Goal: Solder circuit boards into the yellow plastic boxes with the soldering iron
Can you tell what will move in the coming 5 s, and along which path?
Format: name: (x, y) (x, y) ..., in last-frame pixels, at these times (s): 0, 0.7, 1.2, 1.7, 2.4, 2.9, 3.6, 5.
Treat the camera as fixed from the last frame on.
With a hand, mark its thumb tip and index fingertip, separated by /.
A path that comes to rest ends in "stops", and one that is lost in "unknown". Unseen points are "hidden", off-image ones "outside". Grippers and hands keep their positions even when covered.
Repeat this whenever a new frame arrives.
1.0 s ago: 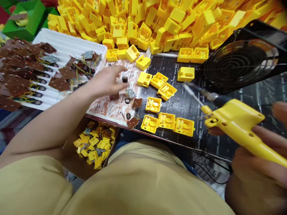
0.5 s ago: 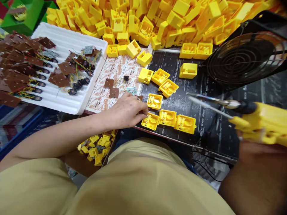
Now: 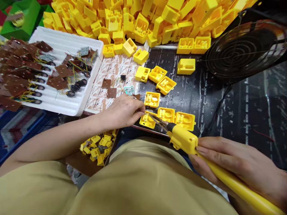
yellow soldering iron: (185, 139) hidden hidden (213, 88) (209, 76) (237, 62) (274, 79) (279, 151)
green and brown wired circuit board: (129, 90) (129, 90) (129, 90) (133, 95) (166, 100) (189, 88) (212, 101) (227, 136)
left hand: (141, 112)/(141, 113) (141, 113)/(141, 114) (125, 78)/(120, 75) (132, 51)/(136, 64) (148, 51)/(158, 72) (126, 77)/(127, 75) (166, 97)/(175, 84) (237, 107)/(228, 109)

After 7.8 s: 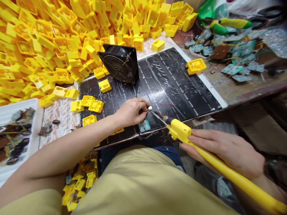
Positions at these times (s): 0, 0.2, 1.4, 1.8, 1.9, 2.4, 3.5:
yellow soldering iron: (180, 131) (177, 130) (185, 125) (188, 109) (189, 103) (165, 107) (129, 113)
left hand: (145, 111)/(145, 115) (145, 111)/(145, 115) (144, 111)/(145, 115) (144, 111)/(145, 115) (145, 112)/(146, 115) (120, 122)/(119, 123) (49, 152)/(55, 151)
right hand: (185, 145)/(188, 138) (180, 144)/(183, 139) (194, 144)/(190, 134) unknown

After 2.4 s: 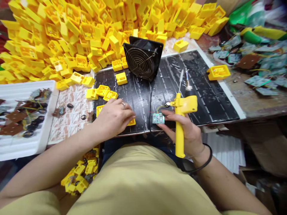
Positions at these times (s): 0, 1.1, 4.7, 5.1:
yellow soldering iron: (185, 106) (150, 105) (139, 126) (132, 127)
brown circuit board with buzzer: hidden (80, 137) (98, 105) (96, 104)
left hand: (134, 114)/(132, 116) (66, 130)/(70, 131) (109, 119)/(109, 122) (109, 119)/(109, 122)
right hand: (159, 125)/(165, 118) (141, 131)/(135, 124) (147, 136)/(137, 117) (142, 137)/(128, 120)

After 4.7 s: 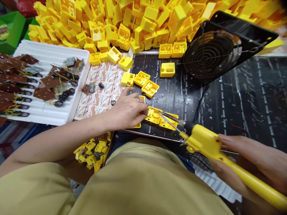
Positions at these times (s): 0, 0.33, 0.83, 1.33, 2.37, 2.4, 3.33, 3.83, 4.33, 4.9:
yellow soldering iron: (204, 142) (193, 140) (191, 137) (188, 138) (201, 108) (198, 107) hidden hidden hidden (193, 98)
yellow plastic box: (169, 121) (169, 121) (169, 121) (169, 121) (169, 121) (169, 121) hidden hidden hidden (169, 112)
yellow plastic box: (142, 99) (142, 99) (142, 99) (142, 99) (141, 106) (141, 105) hidden hidden hidden hidden
yellow plastic box: (150, 88) (150, 88) (150, 88) (150, 88) (150, 88) (150, 88) (150, 88) (150, 88) (150, 88) (153, 97)
yellow plastic box: (142, 78) (142, 78) (142, 78) (142, 78) (142, 78) (142, 78) (142, 78) (142, 78) (142, 78) (144, 92)
left hand: (145, 113)/(143, 116) (145, 113)/(143, 116) (146, 112)/(143, 115) (146, 112)/(143, 115) (148, 114)/(148, 108) (149, 114)/(150, 107) unknown
right hand: (208, 157)/(218, 134) (196, 153)/(207, 135) (199, 152)/(200, 144) (198, 152)/(198, 149) (180, 130)/(181, 122) (177, 129)/(179, 122) unknown

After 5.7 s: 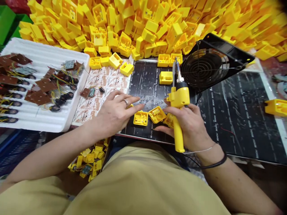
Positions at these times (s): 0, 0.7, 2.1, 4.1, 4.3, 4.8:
yellow soldering iron: (179, 98) (169, 106) (169, 65) hidden (192, 87) (190, 86)
yellow plastic box: (157, 115) (153, 124) stops
yellow plastic box: hidden (125, 106) (139, 102) (139, 110) stops
yellow plastic box: (166, 78) (166, 78) (157, 95) hidden (177, 105) (177, 105)
yellow plastic box: (127, 69) (127, 69) (127, 69) hidden (160, 100) (160, 107)
left hand: (138, 115)/(144, 108) (135, 123)/(142, 115) (136, 106)/(141, 91) unknown
right hand: (156, 124)/(162, 109) (161, 131)/(160, 117) (159, 94)/(159, 83) unknown

